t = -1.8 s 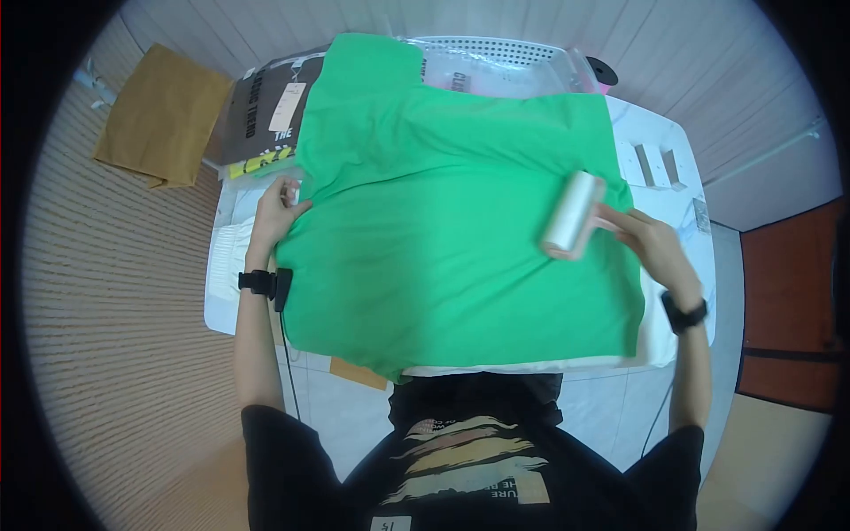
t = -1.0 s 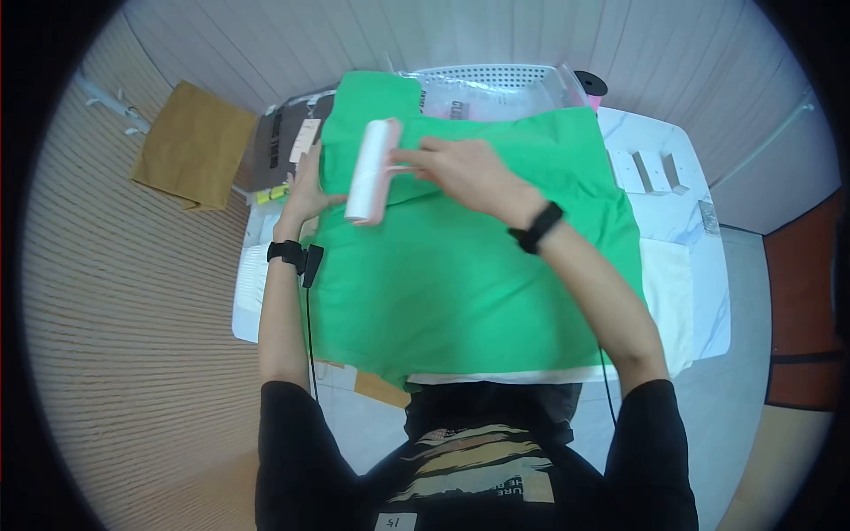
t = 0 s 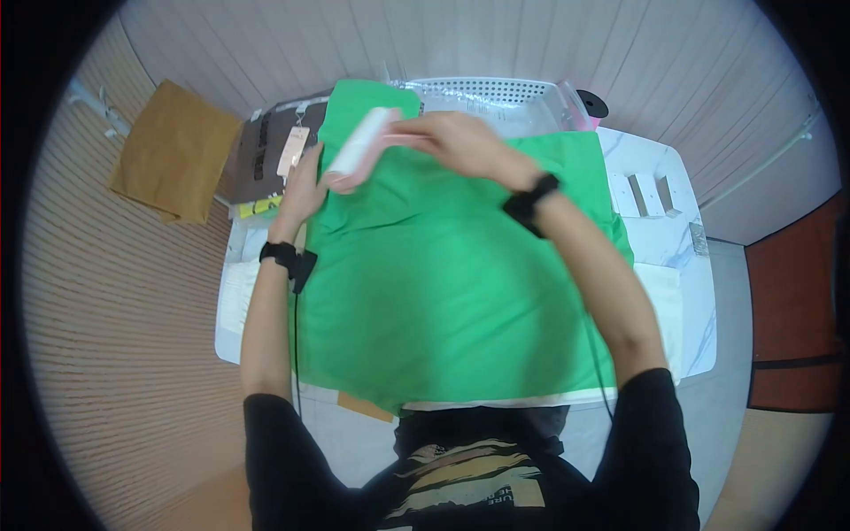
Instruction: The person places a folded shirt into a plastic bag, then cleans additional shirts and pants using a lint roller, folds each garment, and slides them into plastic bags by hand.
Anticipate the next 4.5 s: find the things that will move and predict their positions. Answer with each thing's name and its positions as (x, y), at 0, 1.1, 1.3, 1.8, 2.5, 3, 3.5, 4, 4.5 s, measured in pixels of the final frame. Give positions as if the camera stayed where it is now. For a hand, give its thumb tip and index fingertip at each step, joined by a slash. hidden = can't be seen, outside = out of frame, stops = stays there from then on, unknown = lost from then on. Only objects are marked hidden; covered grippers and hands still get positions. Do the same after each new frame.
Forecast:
green cat-print T-shirt: (454, 263) (464, 265) (458, 263) (454, 265) (469, 268) (486, 265) (466, 258) (488, 264) (480, 263)
pink-handled lint roller: (364, 149) (498, 129) (365, 117) (425, 128) (677, 310) (663, 310) stops
left hand: (325, 175)/(320, 144) (330, 148)/(316, 143) (327, 163)/(319, 162) (323, 164)/(316, 167) (335, 143)/(318, 140) (371, 124)/(389, 95) (356, 116)/(355, 99) (297, 108)/(294, 105) (267, 113)/(273, 99)
right hand: (414, 143)/(400, 131) (562, 153)/(537, 124) (413, 123)/(395, 107) (487, 137)/(463, 120) (688, 346)/(696, 327) (615, 155)/(618, 144) (590, 148)/(593, 157) (592, 137)/(599, 123) (600, 142)/(603, 132)

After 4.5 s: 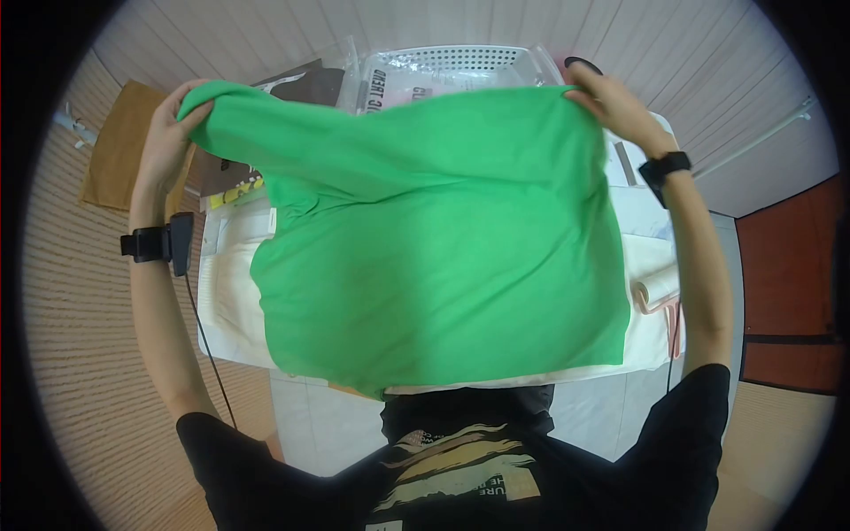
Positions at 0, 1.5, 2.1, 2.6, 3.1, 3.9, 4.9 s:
green cat-print T-shirt: (436, 236) (416, 298) (429, 301) (434, 298) (423, 300) (436, 298) (438, 301)
pink-handled lint roller: (659, 291) (267, 377) (593, 339) (292, 347) (541, 326) (551, 271) (564, 279)
left hand: (209, 103)/(216, 89) (268, 361)/(274, 357) (270, 365)/(276, 361) (290, 364)/(260, 320) (286, 364)/(272, 321) (291, 319)/(275, 265) (294, 323)/(270, 262)
right hand: (570, 100)/(574, 89) (316, 372)/(291, 360) (631, 358)/(622, 331) (342, 344)/(324, 331) (590, 342)/(575, 313) (593, 294)/(584, 265) (601, 303)/(591, 274)

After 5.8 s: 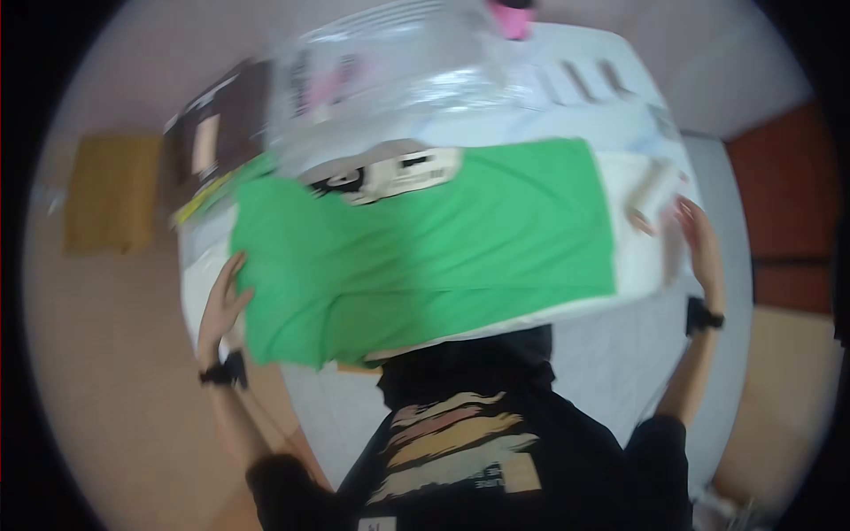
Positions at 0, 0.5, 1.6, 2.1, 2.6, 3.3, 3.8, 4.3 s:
green cat-print T-shirt: (418, 252) (416, 248) (299, 99) (415, 213) (421, 242) (402, 220) (416, 237) (426, 257)
pink-handled lint roller: (657, 196) (642, 227) (642, 227) (642, 227) (642, 227) (270, 331) (290, 337) (661, 276)
left hand: (249, 292)/(238, 251) (250, 199)/(253, 182) unknown
right hand: (688, 223)/(683, 201) (589, 149)/(574, 125) unknown

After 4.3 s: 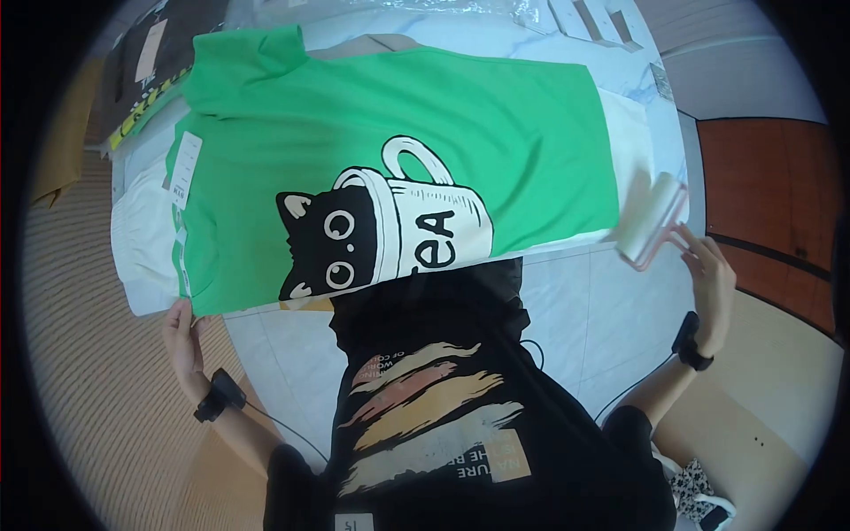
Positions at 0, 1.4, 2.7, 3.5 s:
green cat-print T-shirt: (392, 173) (374, 176) (396, 160) (390, 157)
pink-handled lint roller: (655, 222) (253, 121) (322, 106) (662, 119)
left hand: (186, 300)/(193, 295) (197, 293)/(196, 302) (194, 296)/(192, 306) (156, 249)/(148, 246)
right hand: (687, 258)/(683, 220) (315, 122)/(289, 116) (400, 97)/(359, 76) (667, 157)/(674, 139)

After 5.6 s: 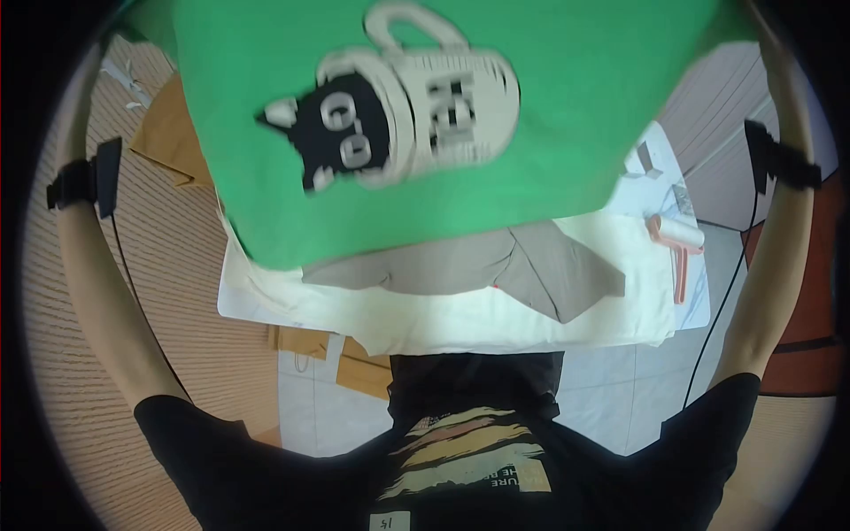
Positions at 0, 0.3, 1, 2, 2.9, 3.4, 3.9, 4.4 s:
green cat-print T-shirt: (418, 119) (406, 34) (456, 267) (467, 286) (459, 288) (449, 274) (455, 254) (444, 263)

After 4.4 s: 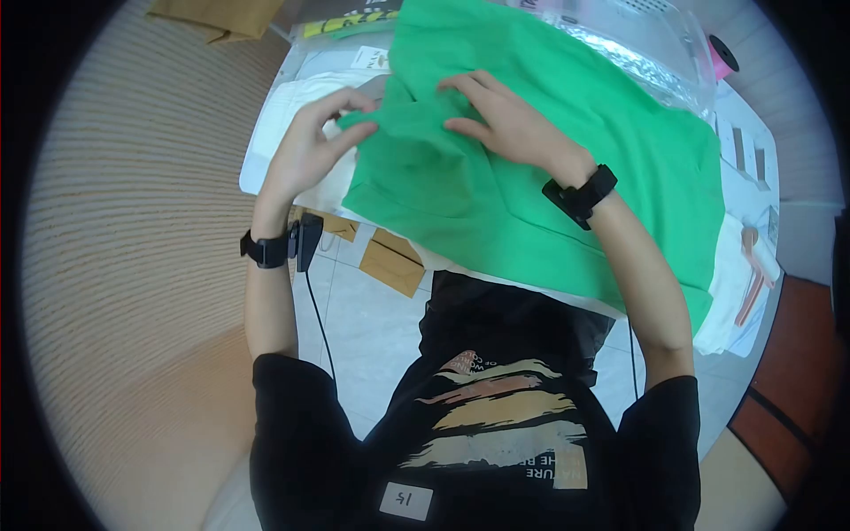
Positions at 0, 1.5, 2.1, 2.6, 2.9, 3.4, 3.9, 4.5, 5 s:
green cat-print T-shirt: (531, 179) (526, 181) (559, 177) (537, 166) (521, 155) (520, 154) (554, 154) (536, 161) (534, 190)
left hand: (371, 130)/(369, 112) (348, 218)/(339, 220) (340, 180)/(332, 171) (370, 98)/(369, 93) (386, 94)/(373, 93) (369, 107)/(359, 110) (398, 11)/outside (351, 76)/(361, 33) (419, 64)/(419, 43)
right hand: (456, 119)/(459, 97) (519, 268)/(532, 241) (687, 326)/(699, 314) (672, 194)/(676, 169) (498, 126)/(501, 108) (496, 135)/(503, 125) (710, 138)/(709, 122) (712, 216)/(715, 201) (700, 242)/(699, 221)

